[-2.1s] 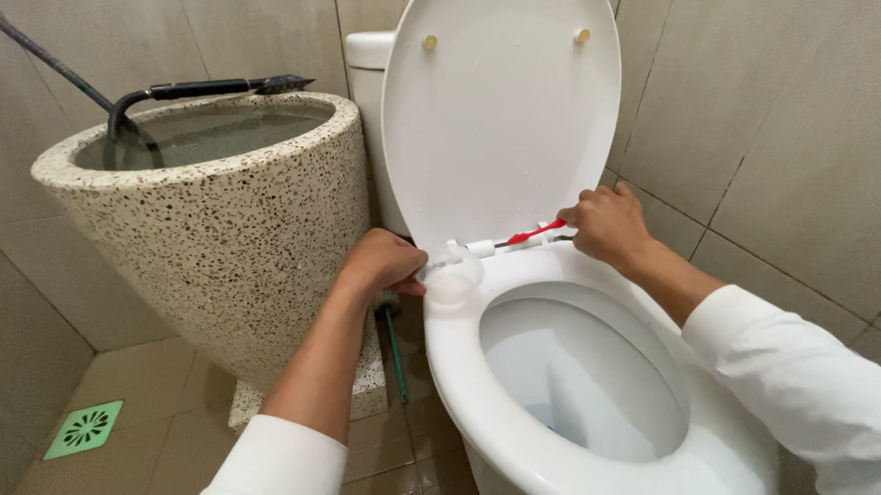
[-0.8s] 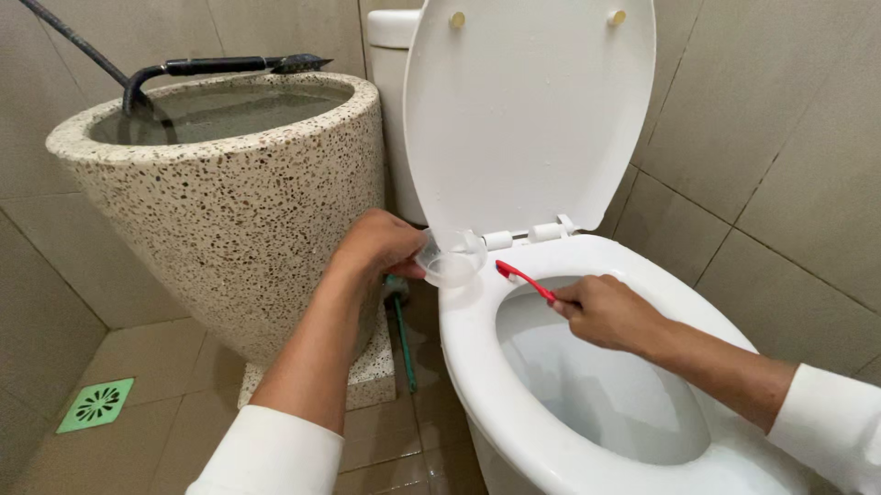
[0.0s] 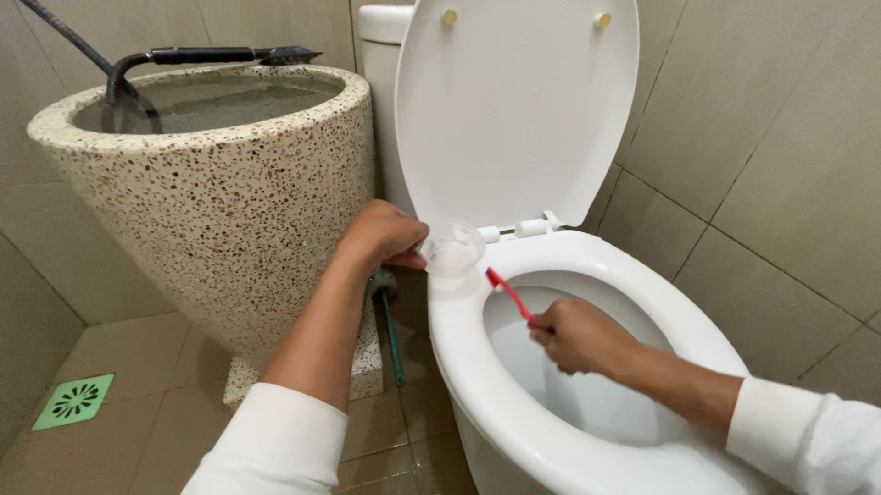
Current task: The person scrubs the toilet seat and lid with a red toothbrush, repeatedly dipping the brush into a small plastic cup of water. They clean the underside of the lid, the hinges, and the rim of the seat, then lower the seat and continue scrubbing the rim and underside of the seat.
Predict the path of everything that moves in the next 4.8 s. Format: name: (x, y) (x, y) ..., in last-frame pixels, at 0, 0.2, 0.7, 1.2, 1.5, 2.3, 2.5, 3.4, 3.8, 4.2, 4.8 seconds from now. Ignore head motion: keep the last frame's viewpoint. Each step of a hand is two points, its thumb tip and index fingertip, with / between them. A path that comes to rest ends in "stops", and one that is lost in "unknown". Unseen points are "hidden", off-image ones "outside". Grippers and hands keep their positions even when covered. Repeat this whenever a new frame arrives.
red toothbrush: (520, 305) (539, 304) (560, 244) (492, 245) (524, 231) (513, 242) (544, 240) (527, 245) (514, 204) (582, 208) (602, 214)
small clear plastic cup: (452, 250) (453, 254) (461, 257) (460, 262) (429, 258) (421, 262) (421, 257) (432, 255) stops
left hand: (417, 236)/(416, 246) (419, 239)/(421, 249) (428, 238)/(426, 250) (428, 242)/(426, 252) (398, 245)/(398, 252) (392, 251)/(390, 255) (391, 246)/(392, 252) (402, 244)/(401, 250) (406, 242)/(404, 250) (406, 243)/(406, 251) (408, 236)/(406, 248)
right hand: (539, 329)/(545, 341) (538, 336)/(545, 342) (575, 265)/(569, 263) (526, 243)/(503, 237) (549, 236)/(533, 227) (545, 246)/(529, 233) (565, 254)/(548, 246) (562, 258)/(552, 255) (542, 183)/(523, 190) (608, 208)/(598, 204) (628, 215)/(615, 214)

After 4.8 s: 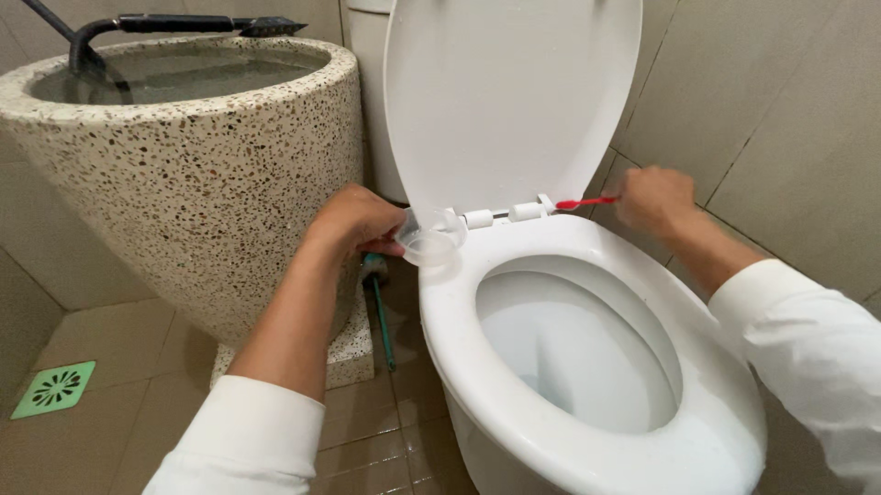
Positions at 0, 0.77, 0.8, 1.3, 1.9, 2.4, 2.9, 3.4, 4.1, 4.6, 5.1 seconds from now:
red toothbrush: (596, 201) (586, 222) (587, 221) (610, 200) (514, 180) (441, 217) (438, 181) (439, 137) outside (587, 173) (543, 168)
small clear plastic cup: (429, 238) (424, 246) (424, 243) (419, 238) (399, 252) (393, 252) (393, 246) (406, 246) (426, 228) (445, 227) (466, 230)
left hand: (400, 219)/(397, 231) (394, 230)/(395, 240) (394, 229)/(396, 239) (390, 224)/(391, 234) (375, 235)/(374, 244) (364, 238)/(363, 246) (361, 233)/(358, 244) (381, 229)/(375, 242) (397, 213)/(403, 221) (415, 205)/(419, 213) (434, 211)/(437, 220)
right hand: (623, 203)/(609, 201) (608, 222)/(601, 213) (603, 223)/(596, 215) (635, 200)/(626, 192) (555, 171)/(526, 168) (449, 184)/(459, 187) (471, 171)/(452, 177) (475, 119)/(450, 116) outside (594, 153)/(590, 150) (571, 176)/(568, 176)

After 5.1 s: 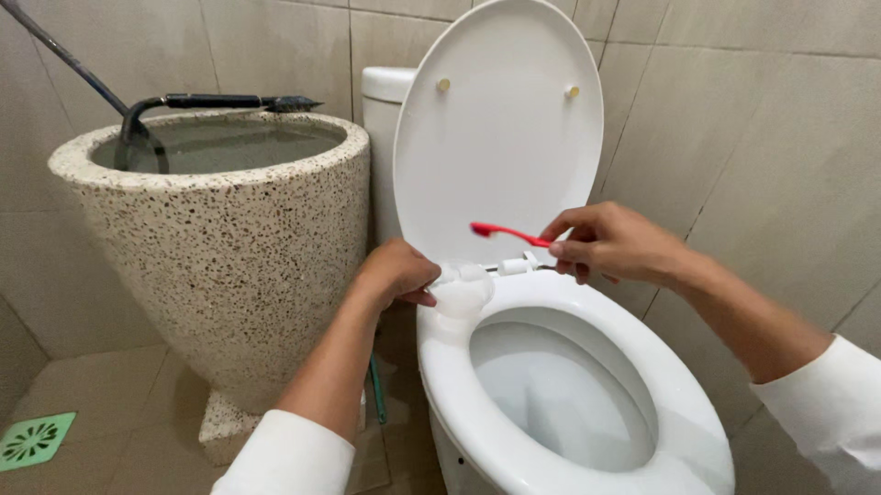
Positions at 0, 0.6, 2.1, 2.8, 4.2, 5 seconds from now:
red toothbrush: (530, 239) (596, 284) (653, 326) (654, 335) (678, 342) (621, 315)
small clear plastic cup: (460, 292) (458, 287) (517, 294) (539, 319) (557, 302) (512, 283)
left hand: (431, 273)/(433, 281) (425, 277)/(425, 285) (480, 279)/(485, 284) (501, 297)/(506, 304) (514, 282)/(519, 288) (477, 271)/(473, 279)
right hand: (555, 248)/(552, 248) (630, 292)/(604, 282) (707, 310)/(676, 316) (695, 320)/(666, 327) (750, 338)/(694, 338) (665, 338)/(636, 313)

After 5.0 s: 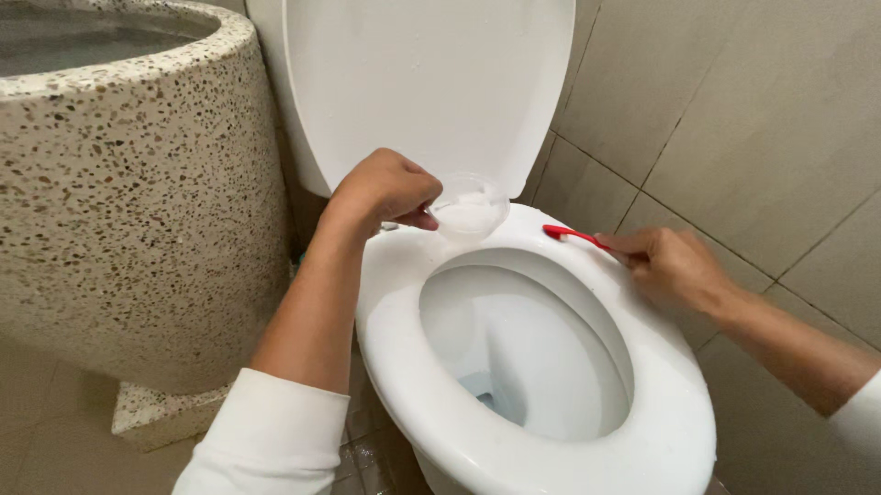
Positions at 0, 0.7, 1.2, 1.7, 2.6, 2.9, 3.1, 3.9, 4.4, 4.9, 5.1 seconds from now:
red toothbrush: (589, 239) (460, 248) (436, 285) (436, 280) (442, 332) (513, 209) (459, 216) (666, 357) (505, 378) (518, 383) (466, 394)
small clear plastic cup: (467, 208) (413, 204) (386, 208) (379, 207) (402, 211) (415, 222) (426, 223) (429, 218) (438, 210) (431, 215) (426, 215)
left hand: (424, 195)/(419, 205) (374, 185)/(372, 193) (346, 189)/(346, 191) (338, 193)/(338, 196) (362, 196)/(359, 204) (377, 207)/(375, 214) (389, 207)/(384, 214) (389, 199)/(385, 205) (395, 195)/(390, 201) (392, 201)/(385, 204) (385, 204)/(384, 208)
right hand: (635, 261)/(606, 236) (501, 273)/(471, 246) (467, 307)/(452, 291) (491, 292)/(437, 278) (479, 334)/(456, 330) (542, 222)/(527, 212) (507, 209)/(469, 204) (719, 353)/(701, 358) (560, 395)/(512, 374) (545, 388)/(508, 380) (521, 378)/(473, 377)

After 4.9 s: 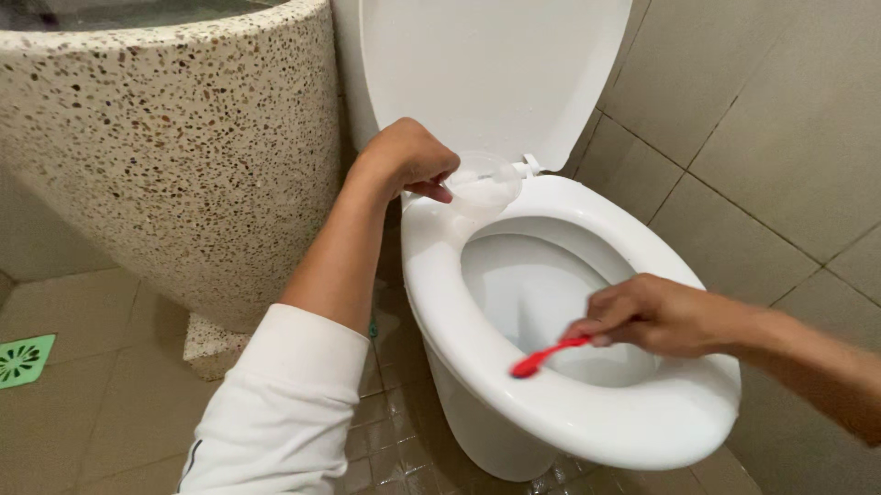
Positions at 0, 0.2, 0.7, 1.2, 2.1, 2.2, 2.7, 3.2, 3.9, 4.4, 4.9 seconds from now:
red toothbrush: (562, 346) (513, 352) (566, 349) (723, 427) (772, 386) (728, 331) (770, 325) (720, 305) (795, 129) outside outside
small clear plastic cup: (480, 184) (476, 185) (473, 192) (504, 193) (515, 204) (507, 202) (467, 176) (391, 181) (313, 175) (323, 184) (378, 199)
white toilet seat ring: (566, 309) (566, 309) (566, 309) (566, 309) (566, 309) (566, 309) (566, 309) (558, 305) (587, 205) (515, 10) outside
left hand: (444, 171)/(438, 173) (437, 174)/(436, 177) (440, 177)/(435, 184) (467, 179)/(468, 187) (485, 186)/(487, 191) (482, 181)/(478, 189) (443, 151)/(439, 162) (367, 156)/(362, 165) (277, 144)/(279, 162) (288, 159)/(290, 174) (350, 176)/(353, 187)
right hand: (589, 351)/(552, 343) (566, 338)/(520, 337) (589, 339)/(540, 339) (802, 442)/(729, 428) (813, 402)/(780, 394) (789, 364)/(766, 351) (759, 354)/(759, 363) (711, 333)/(732, 363) (766, 169)/(744, 185) outside outside

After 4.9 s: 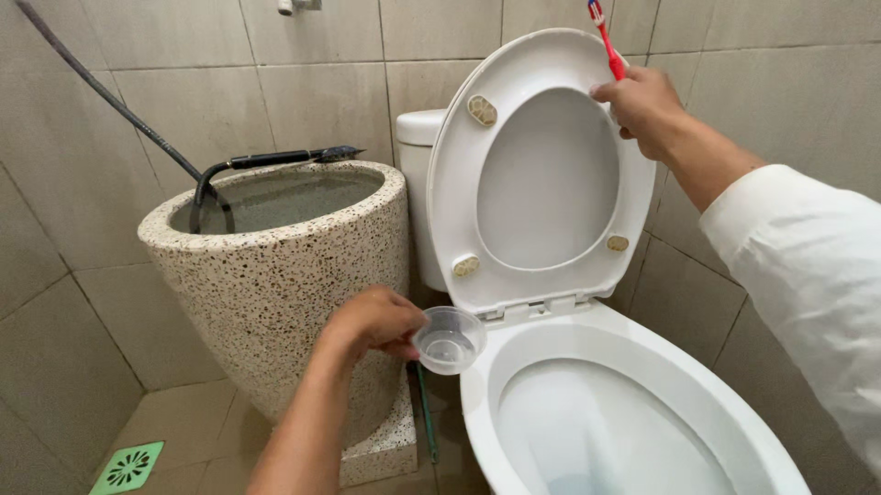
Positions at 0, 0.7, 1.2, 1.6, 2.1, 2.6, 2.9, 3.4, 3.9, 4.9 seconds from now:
red toothbrush: (613, 55) (546, 198) (544, 324) (575, 332) (568, 332) (552, 345) (540, 348) (533, 347) (556, 349) (493, 337)
small clear plastic cup: (447, 340) (497, 343) (507, 339) (496, 344) (487, 341) (475, 343) (478, 343) (474, 342) (448, 332) (432, 341)
left hand: (425, 321)/(427, 328) (462, 325)/(465, 332) (476, 327)/(471, 334) (468, 329)/(466, 336) (456, 329)/(456, 334) (451, 327)/(448, 336) (451, 324)/(449, 335) (448, 327)/(451, 332) (425, 317)/(424, 325) (403, 330)/(401, 335)
right hand: (596, 93)/(600, 95) (574, 202)/(562, 210) (571, 325)/(557, 318) (595, 335)/(598, 336) (600, 340)/(591, 334) (553, 341)/(540, 340) (529, 343)/(517, 347) (523, 343)/(520, 354) (551, 362)/(557, 381) (510, 353)/(512, 366)

